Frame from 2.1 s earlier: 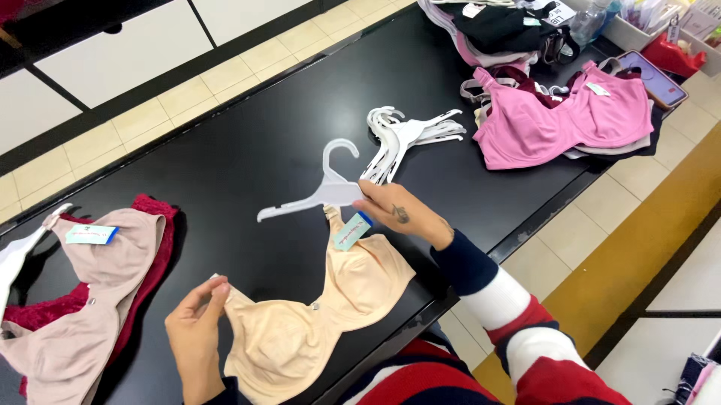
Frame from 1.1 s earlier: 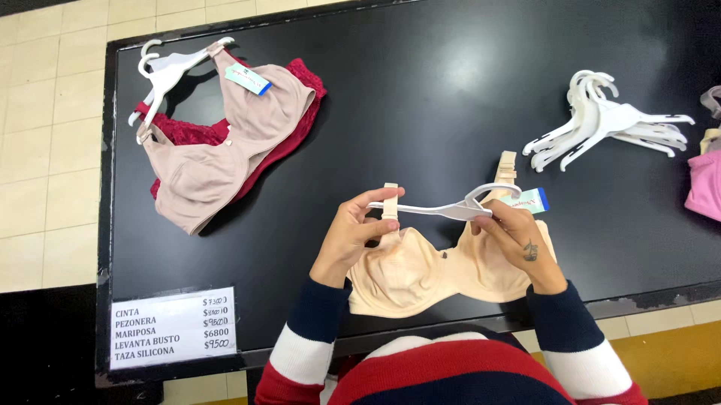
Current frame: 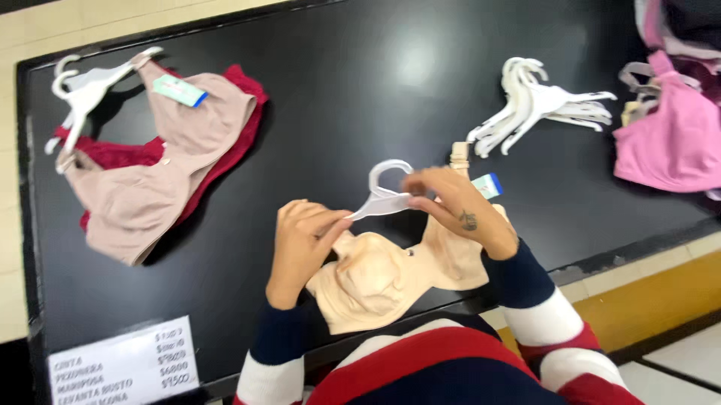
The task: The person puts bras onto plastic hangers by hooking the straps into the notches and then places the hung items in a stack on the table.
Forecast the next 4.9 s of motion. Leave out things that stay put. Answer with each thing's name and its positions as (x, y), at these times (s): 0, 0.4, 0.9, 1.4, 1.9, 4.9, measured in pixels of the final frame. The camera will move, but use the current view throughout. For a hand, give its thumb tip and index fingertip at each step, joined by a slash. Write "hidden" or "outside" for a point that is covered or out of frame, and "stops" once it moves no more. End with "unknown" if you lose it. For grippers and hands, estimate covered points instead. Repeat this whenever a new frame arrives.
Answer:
translucent white plastic hanger: (383, 202) (359, 187) (372, 193) (386, 200) stops
left hand: (350, 223)/(351, 217) (330, 215)/(334, 225) (344, 220)/(342, 235) (357, 229)/(354, 238) (365, 235)/(364, 238) (355, 230)/(352, 243)
right hand: (408, 199)/(403, 187) (443, 164)/(451, 169) (444, 171)/(435, 156) (447, 176)/(443, 165) (459, 177)/(481, 163) unknown

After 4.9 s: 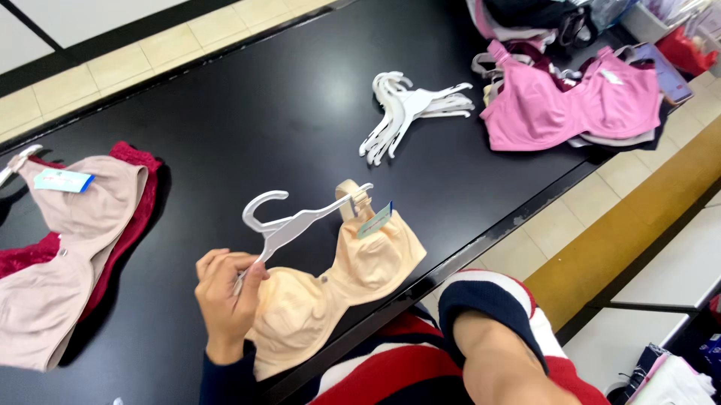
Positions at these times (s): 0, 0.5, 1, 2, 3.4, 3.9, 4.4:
cream bra: (329, 290) (318, 291) (282, 265) (446, 186) (285, 284) (150, 300) (74, 272)
translucent white plastic hanger: (287, 230) (277, 237) (274, 212) (450, 127) (237, 198) (15, 223) outside
left hand: (255, 265)/(259, 278) (239, 280)/(248, 288) (199, 284)/(199, 270) (427, 167)/(404, 134) (206, 258)/(220, 256) outside outside

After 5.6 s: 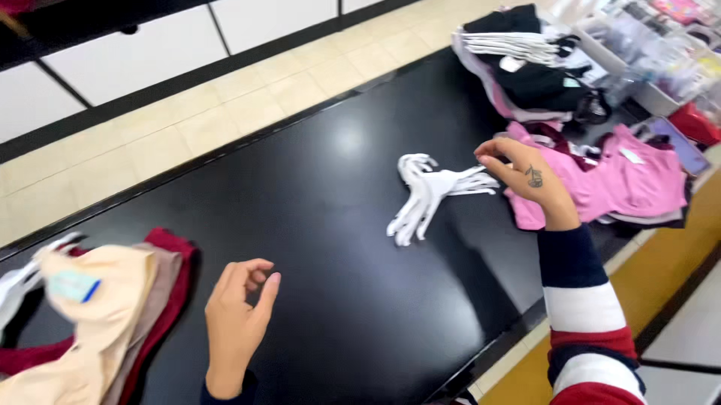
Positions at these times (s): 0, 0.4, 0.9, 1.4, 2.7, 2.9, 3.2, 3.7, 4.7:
pink bra: (597, 186) (597, 186) (597, 186) (597, 186) (597, 186) (597, 186) (597, 186) (597, 186) (567, 198)
translucent white plastic hanger: hidden (435, 188) (439, 182) (558, 164) (646, 141) (592, 154) (482, 197) (461, 177) (624, 110)
white plastic hanger: hidden hidden hidden hidden (419, 180) (428, 183) (431, 192) stops
left hand: (276, 278)/(272, 269) (447, 200)/(445, 197) (519, 191)/(518, 190) (527, 145)/(524, 144) (443, 173)/(434, 172) (441, 173)/(438, 176) (445, 183)/(449, 184) (472, 218)/(473, 212) (533, 146)/(500, 136)
right hand: (482, 160)/(477, 156) (458, 183)/(456, 176) (461, 177)/(458, 173) (584, 168)/(577, 161) (620, 162)/(618, 157) (561, 171)/(560, 168) (491, 194)/(489, 190) (467, 178)/(466, 178) (613, 136)/(633, 135)

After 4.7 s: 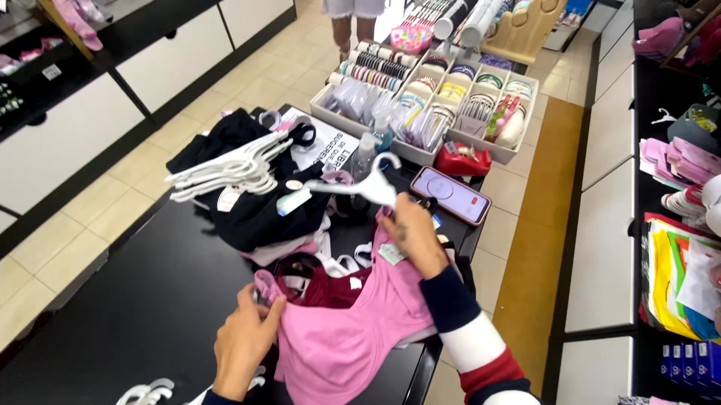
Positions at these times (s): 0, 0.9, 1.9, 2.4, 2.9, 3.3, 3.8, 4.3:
pink bra: (355, 326) (366, 337) outside outside outside outside outside outside
translucent white plastic hanger: (377, 189) (429, 198) outside outside outside outside outside outside
left hand: (281, 298)/(255, 286) (278, 322)/(259, 313) outside unknown
right hand: (381, 218)/(398, 208) (412, 255)/(426, 203) outside outside outside outside outside outside

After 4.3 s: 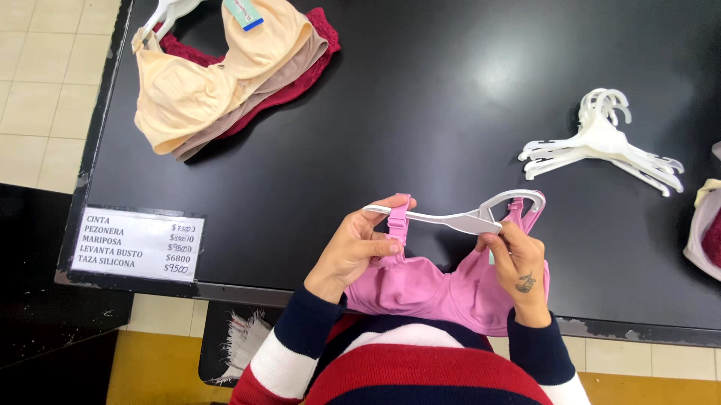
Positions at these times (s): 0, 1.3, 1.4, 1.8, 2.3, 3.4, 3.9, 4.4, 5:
pink bra: (445, 290) (460, 286) (449, 285) (456, 283) (481, 282) (537, 297) (561, 305) (554, 306) (533, 307)
translucent white plastic hanger: (473, 223) (424, 205) (429, 214) (428, 217) (463, 232) (541, 259) (576, 276) (570, 291) (520, 208)
left hand: (405, 252)/(406, 199) (395, 228)/(400, 239) (402, 233)/(407, 245) (403, 239)/(396, 234) (435, 249)/(427, 244) (521, 273)/(513, 269) (545, 281)/(548, 279) (542, 292)/(544, 292) (487, 226)/(488, 237)
right hand: (486, 232)/(483, 243) (550, 207)/(550, 219) (518, 202)/(525, 220) (554, 214)/(539, 209) (555, 226)/(546, 205) (634, 235)/(649, 228) (653, 246)/(646, 234) (650, 247)/(669, 247) (614, 231)/(598, 224)

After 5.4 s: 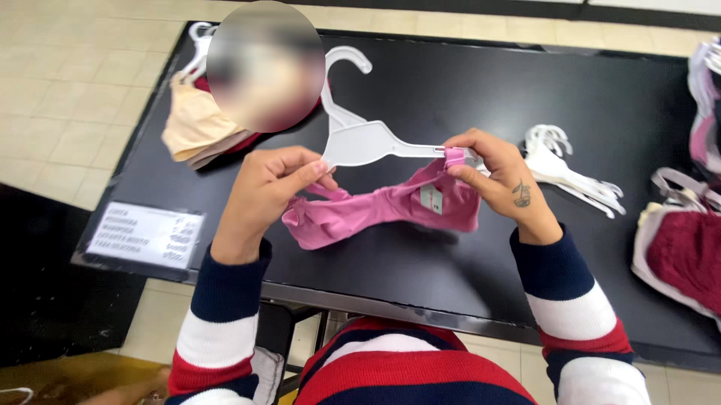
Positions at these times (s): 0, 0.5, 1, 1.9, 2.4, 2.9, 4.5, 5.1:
pink bra: (377, 210) (290, 225) (267, 215) (227, 145) (236, 109) (280, 147) (314, 74) hidden
translucent white plastic hanger: (360, 143) (289, 143) (219, 116) outside outside (239, 68) hidden hidden
white plastic hanger: (549, 165) (549, 165) (549, 165) (549, 165) hidden hidden (539, 194) outside
left hand: (330, 166)/(342, 178) (254, 161)/(263, 167) (102, 190)/(124, 134) (166, 165)/(140, 136) (182, 132)/(180, 125) (230, 174)/(211, 168) (438, 243)/(433, 237) (619, 282)/(622, 273)
right hand: (450, 168)/(444, 153) (337, 137)/(331, 125) (246, 108)/(255, 128) outside outside (244, 58)/(248, 61) (556, 215)/(572, 203) outside

